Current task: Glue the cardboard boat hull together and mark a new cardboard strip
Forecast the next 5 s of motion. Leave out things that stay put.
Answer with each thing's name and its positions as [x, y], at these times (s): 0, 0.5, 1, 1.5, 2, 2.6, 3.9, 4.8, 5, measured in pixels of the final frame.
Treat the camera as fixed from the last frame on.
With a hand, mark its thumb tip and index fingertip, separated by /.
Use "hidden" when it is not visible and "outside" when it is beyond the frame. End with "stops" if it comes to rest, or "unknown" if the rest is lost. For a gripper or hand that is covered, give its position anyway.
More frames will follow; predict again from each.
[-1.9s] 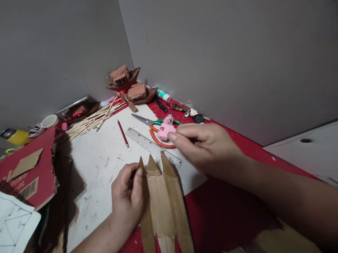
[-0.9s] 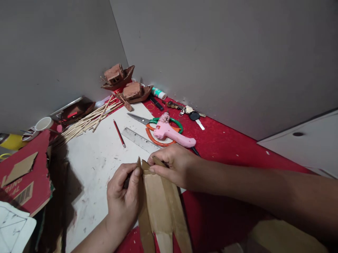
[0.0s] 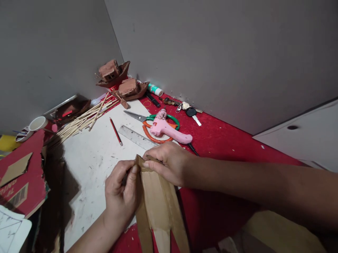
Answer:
left hand: [136, 170]/[140, 168] [136, 169]/[138, 165] [135, 171]/[138, 164] [136, 166]/[138, 168] [137, 166]/[141, 160] [139, 168]/[143, 166] [139, 167]/[139, 160] [135, 167]/[138, 167] [135, 168]/[139, 168]
right hand: [146, 164]/[160, 169] [145, 163]/[157, 168] [144, 166]/[156, 169] [143, 165]/[155, 170] [143, 165]/[149, 173] [149, 172]/[151, 173] [146, 168]/[153, 171] [142, 168]/[149, 174] [142, 167]/[149, 174]

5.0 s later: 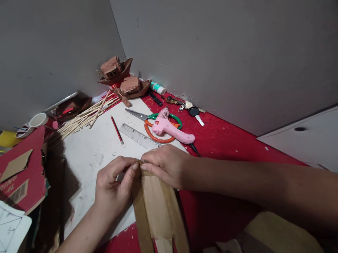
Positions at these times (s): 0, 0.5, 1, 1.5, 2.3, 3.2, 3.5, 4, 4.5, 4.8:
brown cardboard boat hull: [158, 208] [157, 207] [155, 204] [148, 200] [143, 192] [143, 198] [142, 203] [140, 201] stops
pink hot glue gun: [168, 127] [168, 127] [168, 127] [168, 127] [168, 127] [161, 126] [166, 125] [180, 142] [161, 155] [159, 155]
left hand: [137, 166]/[141, 167] [136, 166]/[141, 164] [137, 167]/[136, 159] [137, 164]/[135, 164] [130, 162]/[127, 152] [133, 164]/[136, 162] [130, 167]/[133, 164] [125, 163]/[130, 167] [126, 160]/[133, 161] [124, 159]/[133, 163]
right hand: [143, 166]/[150, 173] [143, 165]/[153, 171] [142, 162]/[152, 167] [138, 160]/[147, 160] [143, 156]/[139, 154] [161, 134]/[161, 122] [166, 129]/[165, 113] [156, 160]/[150, 150] [144, 172]/[129, 157] [141, 171]/[128, 155]

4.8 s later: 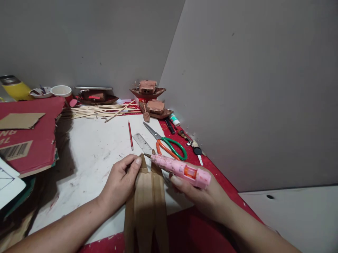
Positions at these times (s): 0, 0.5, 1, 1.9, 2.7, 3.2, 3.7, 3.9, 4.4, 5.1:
brown cardboard boat hull: [145, 204] [142, 205] [141, 204] [141, 202] [142, 197] [141, 194] [142, 201] [142, 204] [146, 214] [150, 218]
pink hot glue gun: [181, 170] [180, 171] [179, 173] [177, 176] [175, 178] [194, 164] [169, 161] [167, 159] stops
left hand: [142, 160]/[146, 168] [141, 160]/[143, 171] [140, 159]/[143, 169] [136, 156]/[138, 168] [132, 154]/[135, 165] [129, 150]/[129, 163] [131, 153]/[133, 163] [135, 157]/[136, 167] [145, 168]/[146, 178] [154, 192]/[154, 177]
right hand: [168, 176]/[154, 158] [169, 178]/[154, 160] [167, 181]/[153, 164] [167, 185]/[152, 167] [165, 187]/[151, 169] [178, 169]/[166, 154] [167, 168]/[173, 162] [170, 166]/[171, 154] [162, 179]/[160, 182] [165, 185]/[172, 192]

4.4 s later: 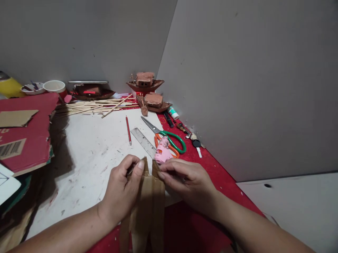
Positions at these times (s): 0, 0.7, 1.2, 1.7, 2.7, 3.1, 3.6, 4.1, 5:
brown cardboard boat hull: [144, 207] [148, 211] [150, 213] [153, 213] [156, 212] stops
left hand: [142, 162]/[144, 172] [152, 185]/[151, 171] [146, 188]/[150, 172] [149, 185]/[151, 176] [153, 173]/[152, 179] [152, 173]/[149, 181] [147, 172]/[143, 168] [150, 172]/[150, 179] [153, 172]/[151, 181]
right hand: [160, 172]/[158, 175] [164, 179]/[170, 184] [161, 182]/[157, 189] [159, 175]/[171, 187] [160, 175]/[173, 185] [158, 175]/[171, 184] [157, 176]/[173, 184] [155, 176]/[171, 184] [167, 187]/[178, 191]

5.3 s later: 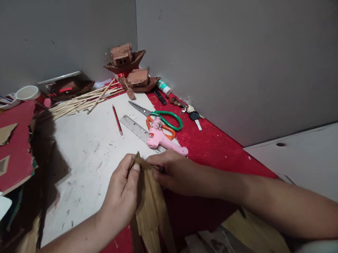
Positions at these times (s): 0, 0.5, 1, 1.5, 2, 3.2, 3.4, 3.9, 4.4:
brown cardboard boat hull: [151, 204] [144, 198] [146, 201] [143, 198] [144, 201] [145, 202] [144, 202] stops
left hand: [141, 164]/[141, 173] [143, 162]/[141, 163] [142, 164]/[139, 171] [134, 156]/[138, 155] [124, 153]/[142, 153] [129, 155]/[139, 154] [130, 154]/[140, 155] [130, 155]/[140, 159] [128, 155]/[139, 159]
right hand: [157, 173]/[164, 177] [155, 170]/[170, 177] [152, 168]/[166, 174] [148, 167]/[158, 175] [146, 166]/[159, 178] [147, 170]/[157, 179] [148, 171]/[157, 182] [147, 172]/[157, 182] [144, 168]/[153, 180]

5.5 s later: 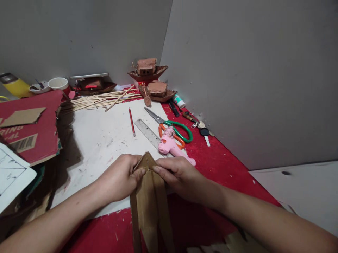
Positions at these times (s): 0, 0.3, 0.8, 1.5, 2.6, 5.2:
brown cardboard boat hull: [149, 202] [151, 204] [149, 200] [152, 198] [154, 198] [140, 187]
pink hot glue gun: [172, 145] [172, 145] [172, 145] [172, 145] [172, 145] [174, 164]
left hand: [146, 170]/[145, 180] [147, 171]/[148, 182] [148, 167]/[151, 173] [147, 164]/[146, 170] [152, 165]/[153, 167] [139, 159]/[141, 158]
right hand: [155, 167]/[166, 179] [156, 168]/[166, 181] [154, 165]/[162, 175] [156, 162]/[153, 168] [154, 162]/[155, 172] [165, 171]/[151, 154]

